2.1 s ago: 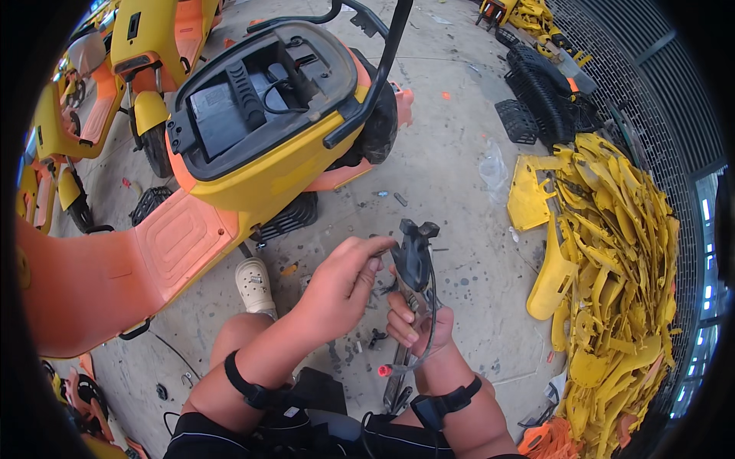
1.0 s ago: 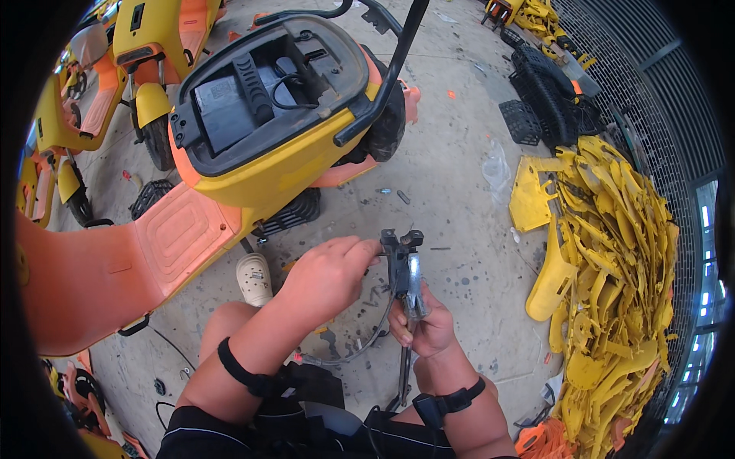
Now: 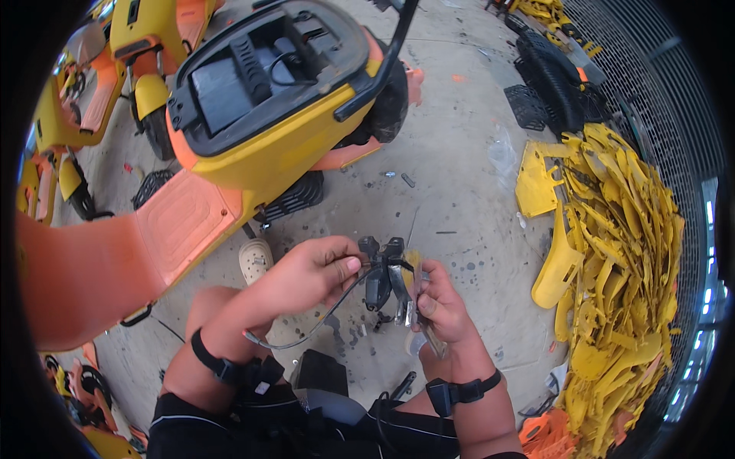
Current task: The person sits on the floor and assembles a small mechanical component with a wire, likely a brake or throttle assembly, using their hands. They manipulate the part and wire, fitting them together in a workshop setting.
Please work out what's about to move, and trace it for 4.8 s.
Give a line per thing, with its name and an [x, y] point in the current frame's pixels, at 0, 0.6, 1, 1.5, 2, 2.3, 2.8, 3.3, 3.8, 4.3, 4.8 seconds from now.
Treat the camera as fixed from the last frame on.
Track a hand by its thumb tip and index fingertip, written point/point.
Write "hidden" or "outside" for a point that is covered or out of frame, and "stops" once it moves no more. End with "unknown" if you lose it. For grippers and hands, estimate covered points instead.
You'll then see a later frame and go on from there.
black brake lever assembly with cable: [379, 275] [380, 262] [447, 227] [476, 251] [467, 279] [466, 284] [460, 281] [456, 283] [458, 281] [449, 259] [438, 242]
large adjustable wrench: [416, 308] [402, 303] [451, 281] [478, 297] [470, 308] [468, 312] [463, 313] [459, 314] [461, 310] [457, 302] [447, 295]
small hex key: [364, 265] hidden hidden hidden hidden hidden hidden hidden hidden hidden [398, 235]
left hand: [359, 266]/[362, 272] [361, 256]/[364, 248] [348, 243]/[345, 240] [324, 281]/[321, 280] [340, 283]/[329, 271] [336, 282]/[327, 269] [332, 277]/[326, 271] [335, 275]/[326, 270] [332, 272]/[323, 269] [328, 261]/[322, 254] [394, 249]/[398, 231]
right hand: [426, 296]/[413, 261] [425, 297]/[399, 271] [476, 278]/[445, 256] [498, 288]/[474, 275] [483, 299]/[461, 297] [479, 303]/[462, 296] [478, 305]/[464, 300] [474, 304]/[459, 299] [478, 300]/[461, 300] [473, 300]/[459, 288] [456, 288]/[432, 275]

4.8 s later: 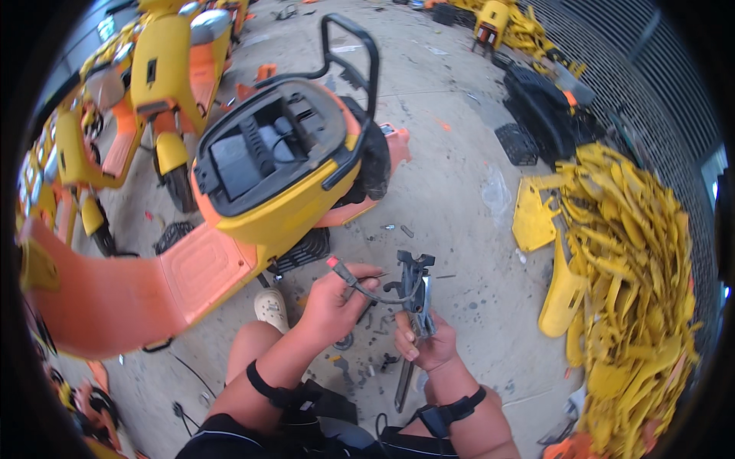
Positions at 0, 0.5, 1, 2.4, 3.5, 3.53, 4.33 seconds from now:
black brake lever assembly with cable: [411, 281] [400, 288] [391, 287] [361, 345] [364, 319] [364, 321] [355, 302]
large adjustable wrench: [421, 324] [408, 328] [401, 329] [394, 347] [392, 341] [392, 341] [385, 324]
small hex key: [376, 277] [371, 296] [363, 291] [337, 349] hidden hidden hidden
left hand: [373, 287]/[376, 274] [361, 300]/[364, 288] [348, 300]/[353, 290] [341, 340]/[347, 350] [349, 313]/[350, 328] [348, 314]/[348, 329] [343, 307]/[356, 287]
right hand: [429, 318]/[409, 308] [416, 320]/[394, 318] [407, 316]/[386, 320] [404, 351]/[395, 318] [398, 336]/[391, 308] [399, 338]/[391, 308] [388, 327]/[390, 297]

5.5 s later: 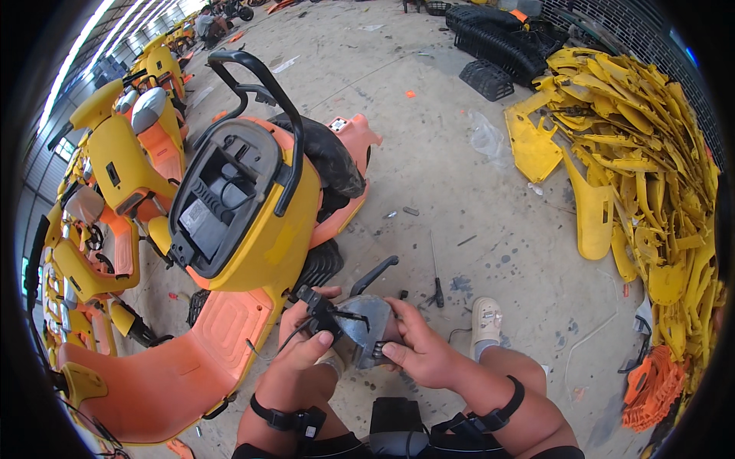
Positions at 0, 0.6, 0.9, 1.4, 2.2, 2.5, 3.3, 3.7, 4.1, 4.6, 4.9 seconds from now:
black brake lever assembly with cable: [323, 314] [329, 309] [331, 307] [338, 295] [340, 305] [325, 312] [318, 307] [318, 305] [319, 305] [330, 306] [334, 307]
large adjustable wrench: [377, 342] [377, 344] [378, 340] [374, 333] [370, 339] [362, 344] [359, 340] [359, 338] [361, 338] [369, 338] [370, 339]
left hand: [327, 339]/[336, 302] [339, 332]/[343, 290] [341, 328]/[348, 288] [342, 308]/[352, 281] [364, 315]/[354, 294] [351, 329]/[342, 302] [343, 318]/[334, 294] [341, 314]/[334, 293] [344, 314]/[334, 290] [332, 334]/[330, 280] [328, 310]/[327, 289]
right hand: [385, 346]/[381, 303] [384, 347]/[372, 314] [382, 345]/[373, 312] [381, 337]/[373, 327] [374, 339]/[368, 325] [365, 355]/[361, 350] [361, 346]/[368, 358] [363, 348]/[367, 354] [363, 342]/[369, 360] [376, 340]/[368, 353] [379, 340]/[367, 353]

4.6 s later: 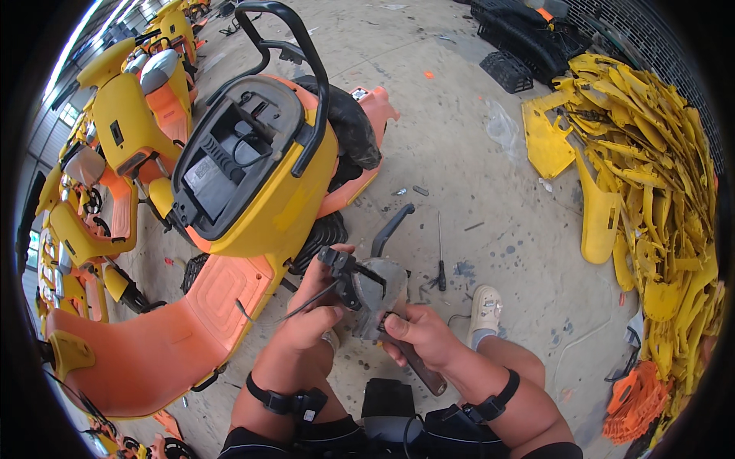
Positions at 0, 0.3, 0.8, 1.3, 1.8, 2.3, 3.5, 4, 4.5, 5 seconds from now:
black brake lever assembly with cable: [343, 277] [347, 278] [372, 267] [364, 266] [356, 273] [349, 265] [345, 267] [346, 265] [347, 265] [365, 260]
large adjustable wrench: [381, 314] [382, 315] [401, 311] [395, 309] [395, 313] [392, 307] [379, 308] [380, 307] [384, 305] [398, 299]
left hand: [346, 307]/[346, 249] [340, 281]/[341, 259] [350, 277]/[351, 271] [357, 296]/[349, 261] [351, 300]/[347, 256] [343, 292]/[342, 252] [346, 293]/[340, 261] [349, 293]/[338, 260] [354, 294]/[342, 259] [355, 286]/[353, 256]
right hand: [390, 317]/[377, 330] [393, 316]/[377, 331] [419, 301]/[396, 339] [411, 313]/[388, 325] [402, 316]/[389, 324] [401, 314]/[390, 322] [388, 311]/[382, 323] [386, 310]/[382, 322] [388, 312]/[385, 323] [404, 305]/[391, 318]

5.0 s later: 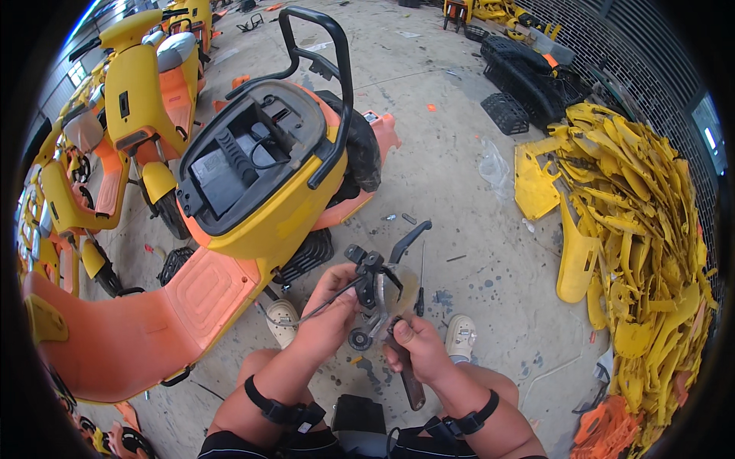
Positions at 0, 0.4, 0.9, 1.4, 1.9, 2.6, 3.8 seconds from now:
black brake lever assembly with cable: [367, 275] [392, 276] [408, 272] [404, 279] [403, 282] [391, 291] [368, 317]
large adjustable wrench: [394, 316] [405, 320] [412, 329] [407, 328] [406, 330] [404, 339] [399, 340]
small hex key: hidden [360, 278] [356, 283] [355, 282] [353, 285] [354, 294] [352, 309]
left hand: [357, 299]/[357, 270] [354, 285]/[355, 269] [358, 291]/[361, 276] [357, 291]/[356, 277] [351, 294]/[354, 281] [343, 299]/[345, 298] [346, 309]/[345, 312]
right hand: [401, 320]/[384, 332] [425, 321]/[396, 344] [431, 312]/[407, 347] [425, 316]/[402, 352] [424, 319]/[401, 353] [415, 328]/[396, 356] [415, 340]/[395, 349]

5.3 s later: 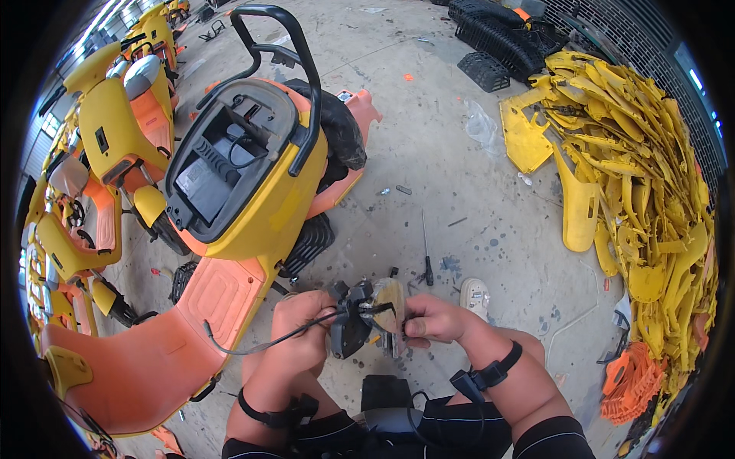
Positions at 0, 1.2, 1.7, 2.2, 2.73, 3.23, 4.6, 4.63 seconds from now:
black brake lever assembly with cable: [350, 319] [351, 318] [344, 318] [346, 323] [347, 325] [351, 334] [375, 315] [377, 315]
large adjustable wrench: [394, 327] [391, 331] [391, 331] [392, 333] [391, 332] [391, 338] [407, 335] [408, 337]
left hand: [333, 311]/[334, 310] [325, 302]/[329, 302] [323, 306]/[325, 302] [328, 310]/[332, 305] [332, 313]/[333, 307] [334, 317]/[336, 321] [353, 319]/[347, 305] [353, 318]/[346, 303]
right hand: [411, 328]/[389, 334] [408, 329]/[384, 337] [405, 330]/[391, 340] [406, 331]/[386, 339] [402, 338]/[390, 345] [405, 348]/[388, 349] [425, 333]/[400, 349] [426, 333]/[401, 351]

